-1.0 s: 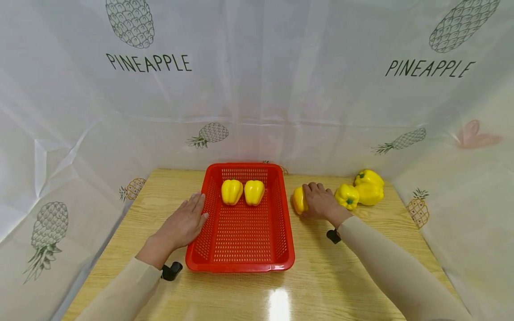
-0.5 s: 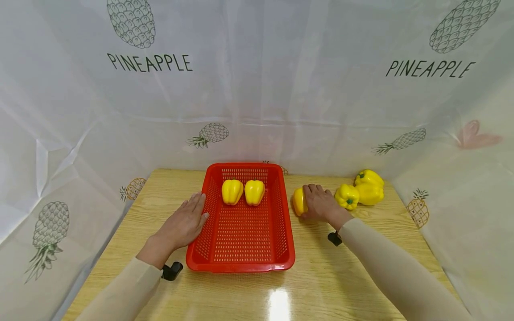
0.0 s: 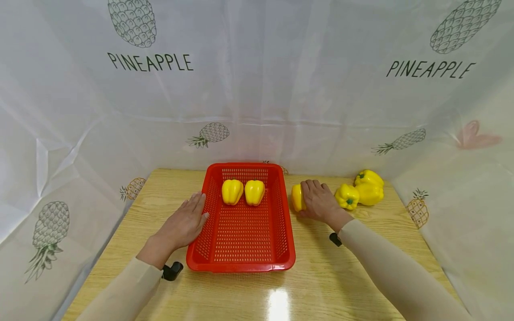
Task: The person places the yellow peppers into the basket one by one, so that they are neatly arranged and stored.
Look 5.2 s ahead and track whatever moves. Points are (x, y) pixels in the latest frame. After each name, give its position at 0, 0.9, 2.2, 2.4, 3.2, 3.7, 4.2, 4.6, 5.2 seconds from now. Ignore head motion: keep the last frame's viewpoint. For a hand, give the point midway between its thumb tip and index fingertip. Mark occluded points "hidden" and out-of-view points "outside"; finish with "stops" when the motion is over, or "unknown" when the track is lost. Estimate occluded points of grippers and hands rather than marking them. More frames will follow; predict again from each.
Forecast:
yellow bell pepper: (301, 198) (306, 191) (233, 203) (232, 210) (223, 219) (225, 217) stops
right hand: (304, 201) (309, 194) (234, 207) (234, 215) (222, 222) (225, 221) stops

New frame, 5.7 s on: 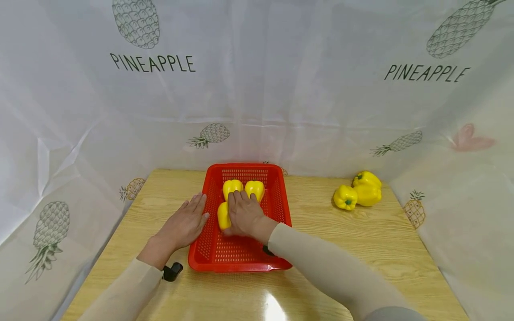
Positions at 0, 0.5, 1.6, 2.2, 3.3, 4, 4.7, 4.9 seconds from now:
right hand: (226, 216) (248, 194) (346, 194) (348, 199) (340, 200) (343, 200) stops

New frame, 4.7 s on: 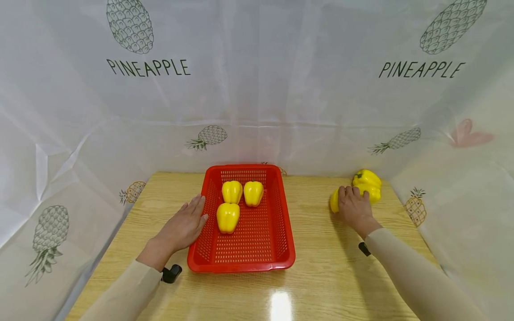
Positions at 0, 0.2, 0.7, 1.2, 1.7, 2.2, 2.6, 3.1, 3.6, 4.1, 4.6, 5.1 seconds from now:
yellow bell pepper: (340, 201) (339, 201) (335, 196) (323, 190) (299, 181) (266, 197) (257, 210) (254, 215) stops
right hand: (343, 204) (343, 202) (339, 202) (327, 194) (303, 184) (269, 200) (259, 213) (254, 219) stops

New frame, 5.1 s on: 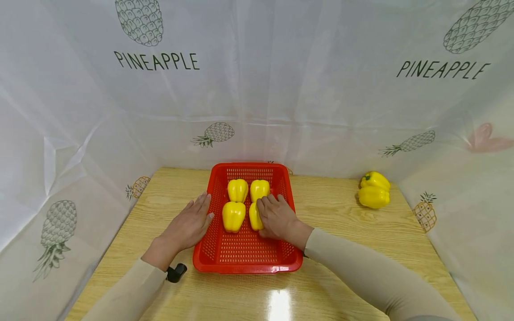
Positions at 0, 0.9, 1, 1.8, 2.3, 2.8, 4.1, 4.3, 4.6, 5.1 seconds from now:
yellow bell pepper: (373, 197) (373, 197) (373, 197) (373, 197) (373, 197) (372, 196) (368, 209) stops
right hand: (262, 222) (257, 216) (258, 214) (314, 189) (360, 192) (378, 195) (372, 214) (376, 211) (375, 210) (373, 214)

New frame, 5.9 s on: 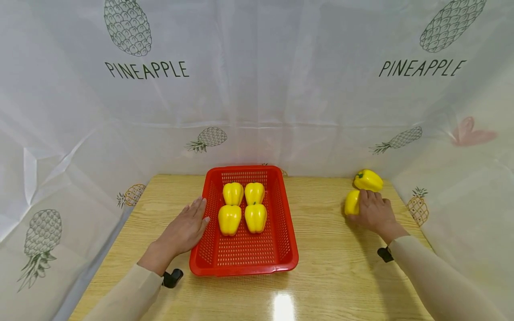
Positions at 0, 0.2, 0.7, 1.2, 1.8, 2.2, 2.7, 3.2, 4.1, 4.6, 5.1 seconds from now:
yellow bell pepper: (356, 203) (353, 202) (344, 195) (322, 191) (284, 205) (273, 219) (255, 232) (241, 241) (232, 243) (231, 249) (229, 250)
right hand: (360, 209) (358, 207) (349, 199) (325, 192) (285, 207) (272, 223) (254, 236) (240, 247) (230, 252) stops

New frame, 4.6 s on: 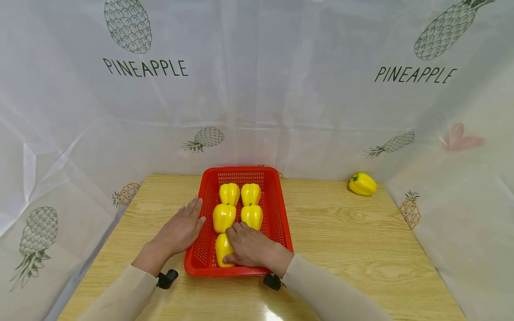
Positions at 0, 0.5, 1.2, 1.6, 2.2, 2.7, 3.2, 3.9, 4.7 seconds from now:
yellow bell pepper: (362, 184) (362, 184) (362, 184) (362, 184) (362, 184) (362, 184) (360, 182) (359, 184) (351, 195)
right hand: (225, 253) (224, 251) (226, 244) (251, 240) (323, 190) (360, 186) (366, 186) (364, 189) (356, 198)

